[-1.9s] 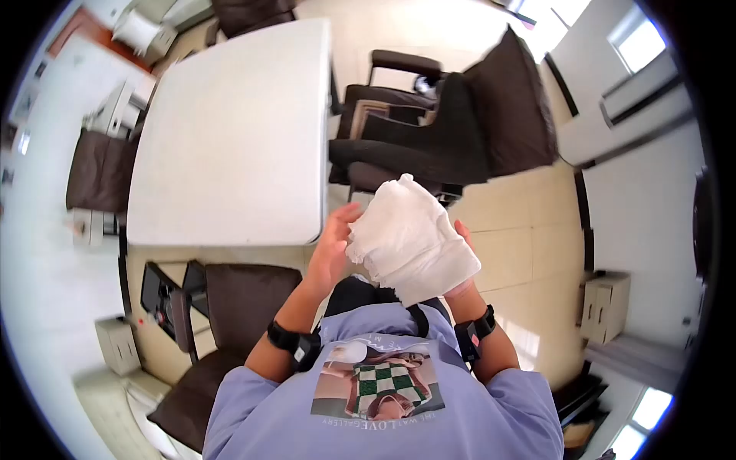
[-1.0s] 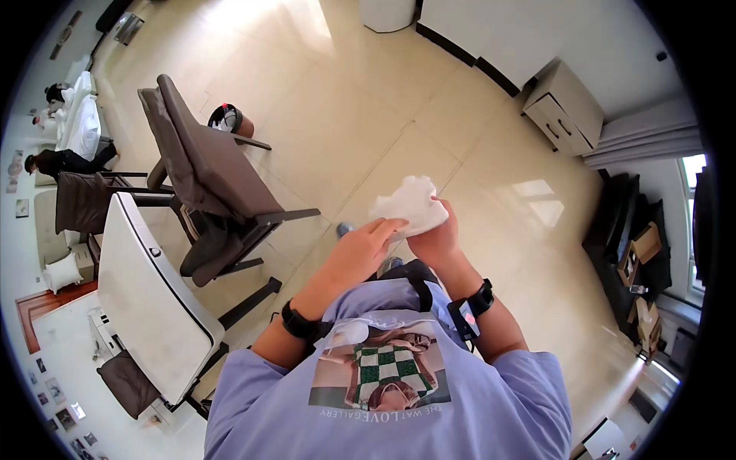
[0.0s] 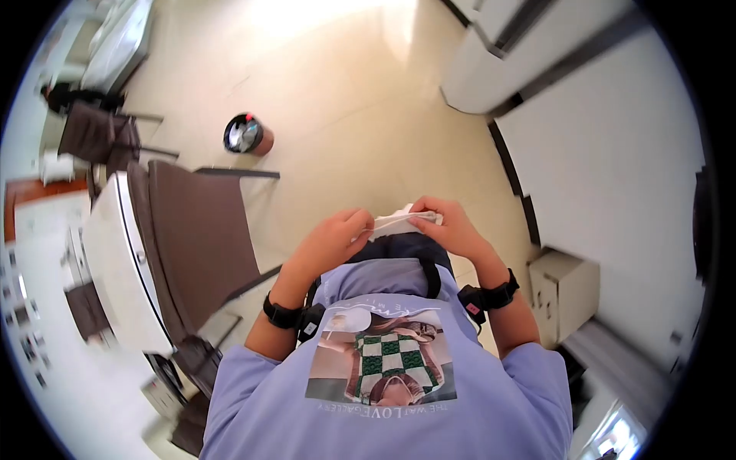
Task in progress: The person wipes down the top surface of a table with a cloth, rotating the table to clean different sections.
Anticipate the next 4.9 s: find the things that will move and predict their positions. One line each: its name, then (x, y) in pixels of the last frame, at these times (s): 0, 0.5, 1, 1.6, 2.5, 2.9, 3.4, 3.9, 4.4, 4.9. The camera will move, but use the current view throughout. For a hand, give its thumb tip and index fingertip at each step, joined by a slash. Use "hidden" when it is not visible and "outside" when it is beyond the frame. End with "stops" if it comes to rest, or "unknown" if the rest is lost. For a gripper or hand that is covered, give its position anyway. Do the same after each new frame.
white cloth wipe: (397, 222) (251, 111) (179, 102) (136, 86) (84, 146) (80, 188) (105, 212) (115, 245) (130, 280) (118, 237)
left hand: (365, 236)/(368, 228) (246, 136)/(238, 129) (183, 105)/(186, 104) (129, 80)/(130, 88) (29, 144)/(30, 139) (102, 188)/(107, 190) (118, 180)/(126, 190) (116, 184)/(123, 182) (114, 185)/(117, 182) (115, 184)/(117, 179)
right hand: (412, 223)/(413, 219) (269, 92)/(266, 92) (175, 90)/(165, 95) (134, 90)/(138, 99) (79, 142)/(82, 150) (74, 196)/(79, 203) (108, 198)/(108, 209) (119, 239)/(120, 253) (138, 279)/(137, 292) (120, 224)/(122, 235)

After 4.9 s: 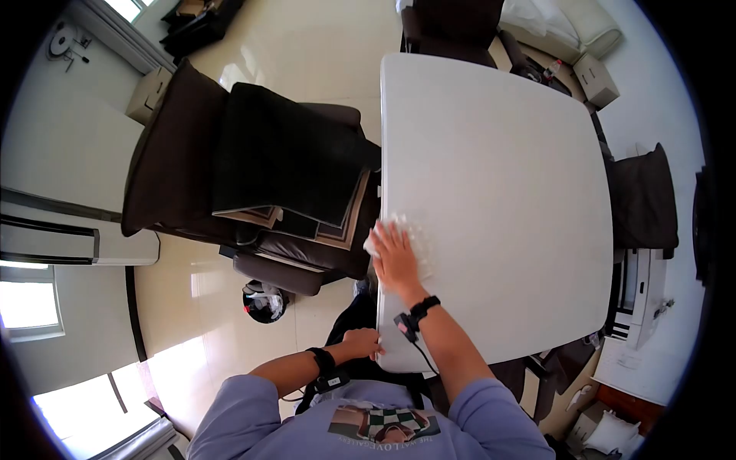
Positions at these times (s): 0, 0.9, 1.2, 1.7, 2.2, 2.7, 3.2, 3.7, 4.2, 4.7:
white cloth wipe: (400, 245) (493, 203) (466, 145) (395, 143) (400, 239) (398, 343) (428, 355) (394, 355) (449, 352) (506, 330)
left hand: (382, 349)/(372, 353) (383, 310)/(383, 320) (378, 315)/(384, 321) (383, 311)/(380, 322) (346, 299)/(349, 317) (349, 349)/(351, 360) (350, 358)/(351, 365) (362, 335)/(358, 331) (377, 327)/(368, 323) (401, 326)/(393, 308)
right hand: (376, 265)/(373, 240) (524, 186)/(505, 170) (473, 127)/(466, 127) (375, 151)/(369, 142) (376, 255)/(370, 240) (377, 365)/(370, 353) (411, 367)/(413, 348) (370, 370)/(366, 350) (440, 364)/(441, 345) (509, 342)/(502, 325)

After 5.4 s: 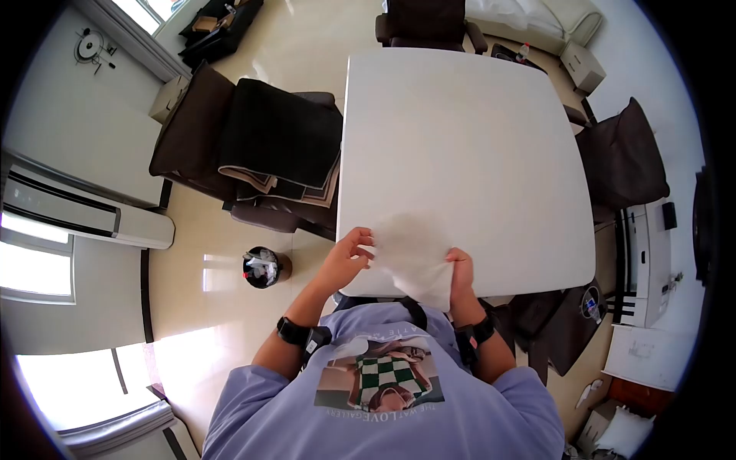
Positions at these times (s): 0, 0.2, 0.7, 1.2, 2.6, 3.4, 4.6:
white cloth wipe: (414, 259) (448, 253) (354, 259) (367, 267) (447, 258) (463, 260) (472, 232)
left hand: (366, 259)/(374, 238) (329, 261)/(332, 251) (318, 278)/(321, 277) (334, 265)/(337, 264) (336, 263)/(330, 260) (332, 258)/(333, 263) (336, 269)/(331, 265)
right hand: (451, 255)/(434, 241) (450, 260)/(442, 240) (335, 273)/(334, 250) (355, 289)/(342, 279) (444, 279)/(436, 262) (440, 280)/(434, 262) (466, 246)/(464, 226)

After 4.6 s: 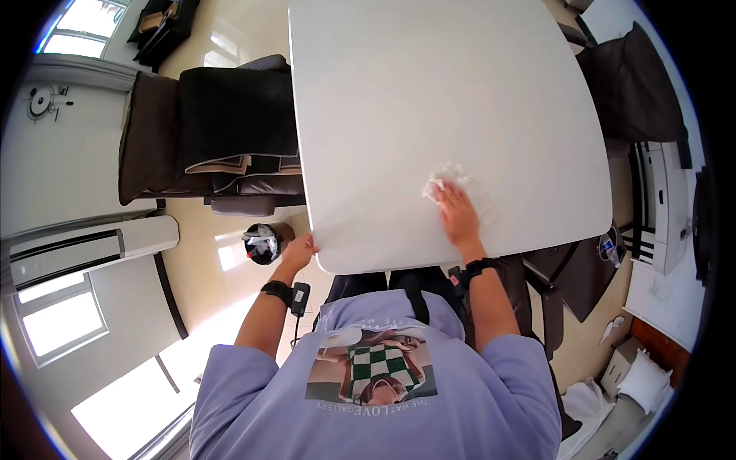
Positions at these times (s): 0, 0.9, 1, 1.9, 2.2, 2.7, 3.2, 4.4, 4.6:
white cloth wipe: (455, 192) (358, 244) (349, 240) (390, 174) (476, 162) (390, 179) (410, 152) (350, 193) (322, 181)
left hand: (315, 250)/(310, 246) (312, 250)/(315, 261) stops
right hand: (450, 209)/(444, 186) (366, 271)/(348, 271) (358, 268)/(340, 271) (389, 183)/(378, 159) (488, 166)/(486, 142) (346, 194)/(338, 178) (412, 166)/(400, 145) (332, 216)/(316, 203) (307, 195)/(293, 185)

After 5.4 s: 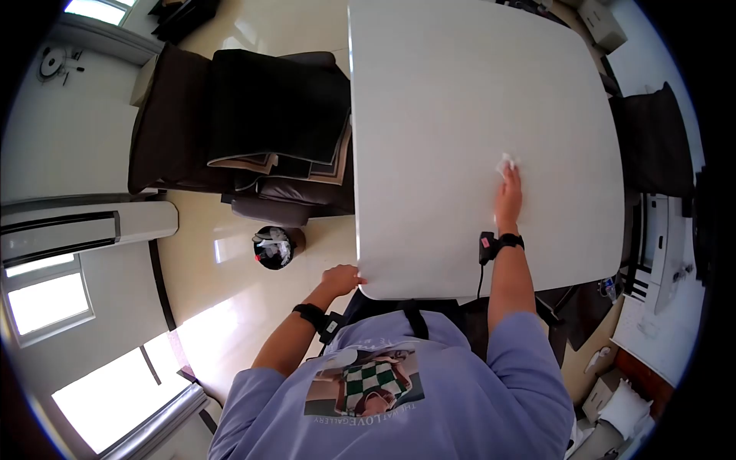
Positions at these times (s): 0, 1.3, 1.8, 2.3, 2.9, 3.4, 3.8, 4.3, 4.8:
white cloth wipe: (507, 178) (507, 259) (397, 282) (387, 277) (501, 259) (566, 246) (597, 250) (614, 256) (608, 259)
left hand: (363, 283)/(352, 281) (362, 275)/(370, 272) (321, 297)/(332, 295) (345, 289)/(347, 279) (354, 278)/(345, 273) (343, 280)/(337, 282) (345, 284)/(342, 291) (343, 286)/(340, 295) (350, 285)/(345, 292)
right hand: (508, 187)/(510, 167) (534, 249)/(516, 235) (378, 295)/(375, 270) (375, 297)/(362, 279) (493, 281)/(493, 259) (557, 266)/(562, 243) (592, 257)/(600, 238) (614, 254)/(618, 248) (599, 251)/(610, 241)

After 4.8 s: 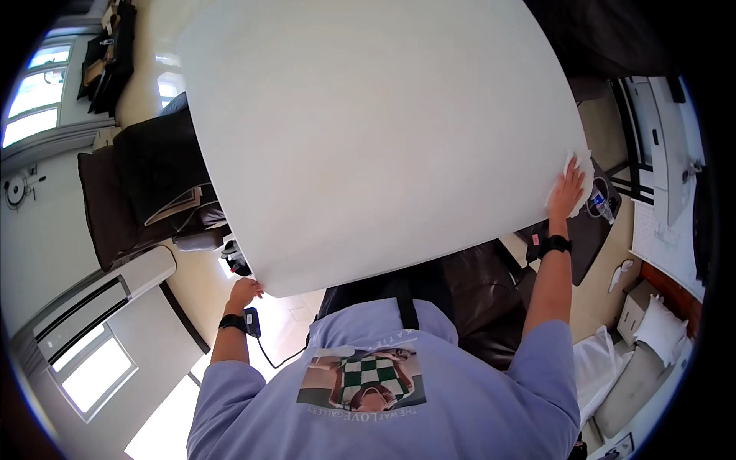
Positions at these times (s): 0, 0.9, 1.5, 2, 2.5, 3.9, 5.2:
white cloth wipe: (573, 182) (275, 260) (386, 226) (542, 150) (575, 132) (266, 250) (574, 132)
right hand: (557, 173)/(570, 157) (281, 292)/(261, 283) (400, 244)/(379, 222) (545, 153)/(546, 125) (573, 133)/(581, 118) (289, 277)/(264, 275) (567, 136)/(571, 114)

